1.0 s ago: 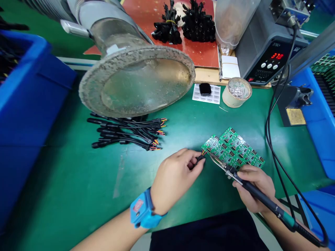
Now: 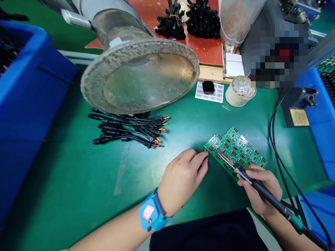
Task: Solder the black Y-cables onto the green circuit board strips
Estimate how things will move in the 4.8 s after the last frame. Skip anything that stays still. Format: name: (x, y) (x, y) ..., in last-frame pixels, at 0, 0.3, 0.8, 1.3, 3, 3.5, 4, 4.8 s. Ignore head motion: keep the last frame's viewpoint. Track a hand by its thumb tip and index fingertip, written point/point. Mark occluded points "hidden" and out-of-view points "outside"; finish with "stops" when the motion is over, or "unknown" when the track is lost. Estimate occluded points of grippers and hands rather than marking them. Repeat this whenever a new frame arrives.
soldering iron with solder feeder: (265, 193) (253, 198) (248, 199) (250, 198) (242, 200) (244, 200) (241, 197) (243, 197)
right hand: (244, 183)/(247, 177) (237, 185)/(239, 182) (231, 188)/(233, 180) (234, 187)/(235, 180) (228, 191)/(227, 183) (229, 191)/(229, 183) (228, 190)/(226, 181) (228, 189)/(227, 180)

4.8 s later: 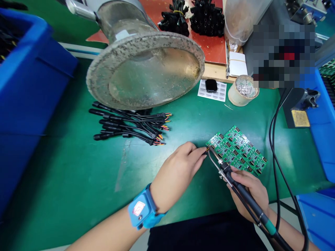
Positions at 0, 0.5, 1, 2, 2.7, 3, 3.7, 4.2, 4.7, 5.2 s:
soldering iron with solder feeder: (244, 195) (246, 193) (248, 190) (250, 189) (251, 188) (254, 186) (251, 172) (244, 181) (249, 178) (264, 215)
black Y-cable: (205, 152) (204, 151) (167, 165) stops
black Y-cable: hidden hidden hidden (119, 129) (101, 112) (186, 154) (222, 178) (213, 186) (203, 162) (202, 166)
left hand: (203, 156)/(208, 149) (204, 156)/(205, 148) (122, 125)/(135, 115) (136, 126)/(138, 125) (106, 117)/(102, 112) (186, 155)/(177, 152) (225, 184)/(220, 172) (222, 173)/(218, 173) (214, 167)/(211, 163) (210, 163)/(209, 160)

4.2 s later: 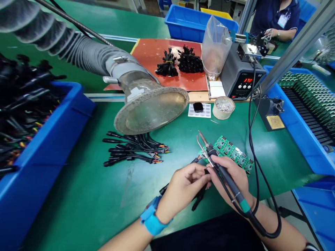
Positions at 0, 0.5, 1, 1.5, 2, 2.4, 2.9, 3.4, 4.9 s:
soldering iron with solder feeder: (226, 177) (234, 176) (248, 206) (243, 204) (243, 204) (243, 202) (241, 200) (241, 198) (248, 207)
black Y-cable: (203, 187) (195, 170) (196, 174) (197, 174) (198, 174) (198, 174) (199, 173) (198, 173) (193, 174)
left hand: (211, 176)/(208, 177) (204, 172)/(203, 169) (203, 170)/(202, 168) (203, 169)/(202, 169) (203, 169)/(201, 169) (203, 169)/(201, 170) (203, 169)/(201, 170) (203, 169)/(202, 167) (204, 172)/(201, 164)
right hand: (212, 171)/(210, 158) (221, 170)/(222, 161) (237, 199)/(235, 187) (233, 196)/(228, 185) (232, 197)/(228, 185) (233, 196)/(228, 183) (233, 195)/(226, 183) (232, 193)/(226, 181) (239, 203)/(237, 190)

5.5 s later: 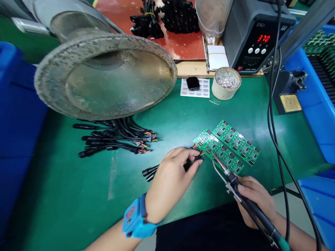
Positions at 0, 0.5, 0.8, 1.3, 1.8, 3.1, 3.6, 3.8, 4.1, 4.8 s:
soldering iron with solder feeder: (251, 205) (249, 206) (248, 205) (249, 204) (251, 203) (244, 207) (238, 201) (239, 202) (240, 202) (248, 202)
black Y-cable: (188, 164) (192, 163) (196, 160) (198, 159) hidden (187, 166) (189, 166) (189, 165) stops
left hand: (199, 161)/(199, 156) (201, 157)/(201, 157) (202, 156)/(200, 157) (202, 156)/(199, 156) (205, 155)/(205, 157) (198, 160)/(200, 158) stops
right hand: (240, 199)/(239, 189) (238, 198)/(236, 190) (237, 198)/(236, 189) (239, 197)/(238, 187) (239, 196)/(240, 186) (229, 202)/(229, 191) (226, 196)/(225, 185) (226, 197)/(225, 185) (228, 197)/(227, 185) (235, 190)/(230, 185)

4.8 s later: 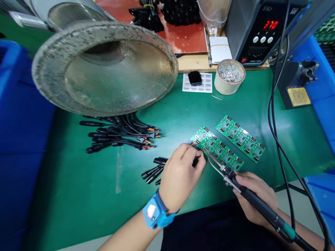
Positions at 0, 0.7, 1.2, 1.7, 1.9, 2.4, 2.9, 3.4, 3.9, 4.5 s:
soldering iron with solder feeder: (252, 198) (250, 197) (249, 197) (251, 196) (252, 196) (249, 197) (253, 193) (237, 172) (230, 177) (261, 209)
black Y-cable: (195, 162) (191, 166) (166, 163) (165, 163) (166, 163) (170, 174) stops
black Y-cable: hidden hidden hidden hidden hidden hidden (120, 147) (194, 178) (209, 175) (198, 172)
left hand: (202, 155)/(202, 157) (202, 157)/(205, 155) (203, 157)/(204, 157) (204, 158)/(205, 157) (204, 157)/(204, 156) (167, 158)/(168, 143) (137, 143)/(137, 138) (207, 177)/(205, 196) (209, 178)/(216, 175) (208, 167)/(206, 163)
right hand: (239, 186)/(234, 181) (236, 187)/(232, 180) (236, 186)/(234, 180) (238, 185)/(235, 179) (238, 186)/(235, 179) (239, 189)/(238, 181) (240, 187)/(241, 180) (216, 172)/(219, 157) (215, 176)/(213, 165) (246, 197)/(247, 192)

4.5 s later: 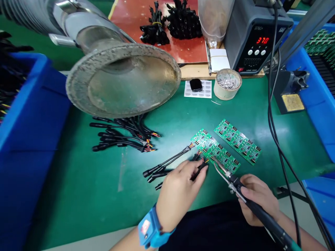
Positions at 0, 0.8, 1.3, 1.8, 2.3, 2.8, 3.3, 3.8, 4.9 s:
soldering iron with solder feeder: (255, 208) (249, 207) (247, 205) (247, 206) (250, 203) (245, 202) (256, 198) (248, 189) (243, 195)
green circuit board strip: (215, 151) (215, 151) (215, 151) (215, 151) (215, 151) (215, 151) (215, 151) (204, 143) (205, 146)
black Y-cable: (197, 172) (198, 172) (198, 173) (200, 170) (201, 169) (201, 168) (203, 164) (193, 157) (192, 158)
left hand: (206, 168)/(205, 164) (205, 166)/(204, 164) (206, 169)/(204, 164) (206, 169)/(204, 162) (206, 168)/(204, 160) (206, 168)/(203, 161) (205, 169)/(204, 159) (194, 160)/(196, 155) (187, 167)/(200, 158)
right hand: (243, 198)/(241, 190) (240, 198)/(237, 189) (238, 196)/(233, 187) (238, 196)/(231, 188) (239, 196)/(236, 186) (237, 194)/(232, 185) (245, 193)/(242, 182) (235, 184)/(232, 173) (232, 191)/(231, 182)

